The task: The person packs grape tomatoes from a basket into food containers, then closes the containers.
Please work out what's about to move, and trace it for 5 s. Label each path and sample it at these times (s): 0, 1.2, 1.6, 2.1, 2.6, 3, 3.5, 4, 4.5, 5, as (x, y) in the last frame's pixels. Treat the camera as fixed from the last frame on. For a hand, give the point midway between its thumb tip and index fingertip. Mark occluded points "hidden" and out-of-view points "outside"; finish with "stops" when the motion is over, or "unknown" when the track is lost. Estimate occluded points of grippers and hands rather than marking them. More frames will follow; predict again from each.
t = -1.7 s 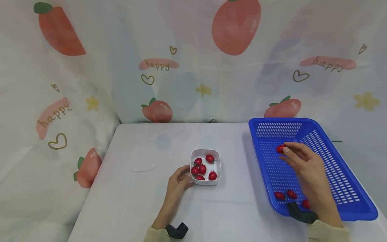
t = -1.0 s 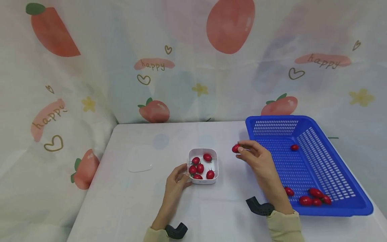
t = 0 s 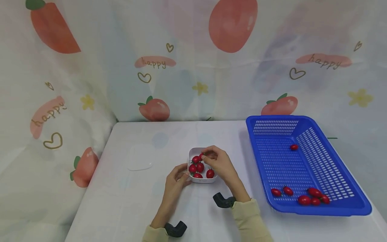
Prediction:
right hand: (209, 154) (204, 161) (205, 161) (209, 163) (220, 167) (240, 170) (270, 176) (291, 182) (303, 189) (308, 193)

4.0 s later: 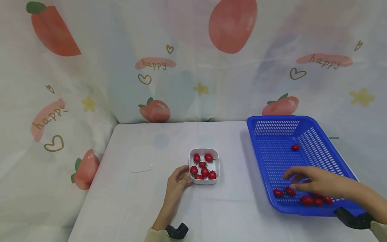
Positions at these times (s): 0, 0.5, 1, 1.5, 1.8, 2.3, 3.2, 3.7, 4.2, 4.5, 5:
red grape tomato: (307, 200) (307, 200) (305, 200) (306, 200) (307, 200) (308, 200) (304, 179) (299, 166) (282, 157) (270, 151) (239, 151)
right hand: (293, 183) (305, 189) (311, 194) (311, 197) (312, 198) (312, 198) (308, 175) (305, 163) unknown

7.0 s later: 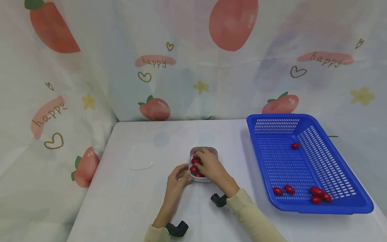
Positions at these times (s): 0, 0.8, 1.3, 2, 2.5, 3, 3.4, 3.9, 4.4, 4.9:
red grape tomato: (317, 192) (317, 192) (317, 192) (317, 192) (317, 192) (317, 192) (317, 192) (316, 190) (315, 188) (316, 183)
right hand: (201, 161) (206, 161) (224, 163) (270, 170) (300, 176) (320, 181) (320, 186) (319, 193) (319, 190) (319, 183)

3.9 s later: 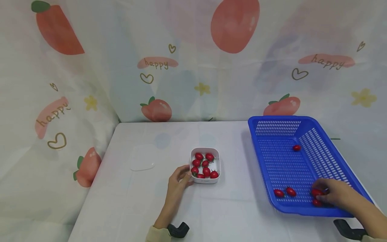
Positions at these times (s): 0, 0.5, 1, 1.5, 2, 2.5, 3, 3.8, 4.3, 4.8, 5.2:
red grape tomato: (317, 192) (316, 191) (317, 185) (321, 178) (315, 174) (294, 167) (263, 161) (228, 156) (209, 161) (200, 165) (200, 166)
right hand: (321, 195) (321, 193) (321, 186) (328, 175) (323, 172) (300, 166) (269, 160) (234, 156) (214, 160) (206, 167) (206, 168)

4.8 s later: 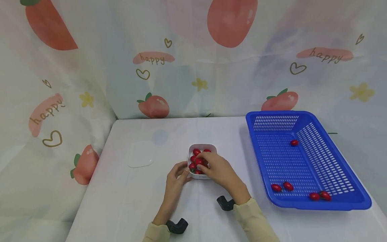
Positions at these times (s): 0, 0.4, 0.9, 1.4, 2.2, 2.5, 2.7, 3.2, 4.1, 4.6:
right hand: (204, 163) (204, 165) (205, 164) (209, 163) (231, 167) (246, 167) (254, 168) (271, 169) (276, 186) (277, 191)

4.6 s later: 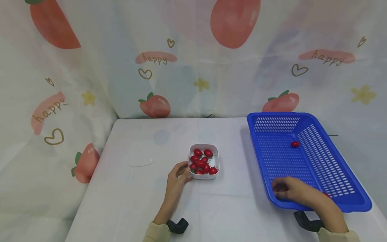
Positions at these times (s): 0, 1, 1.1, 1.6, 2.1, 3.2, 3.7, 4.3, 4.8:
red grape tomato: (278, 189) (277, 190) (277, 189) (276, 184) (279, 175) (236, 158) (218, 156) (203, 154) (202, 154)
right hand: (278, 192) (279, 193) (278, 193) (278, 184) (282, 172) (243, 157) (224, 155) (208, 154) (205, 155)

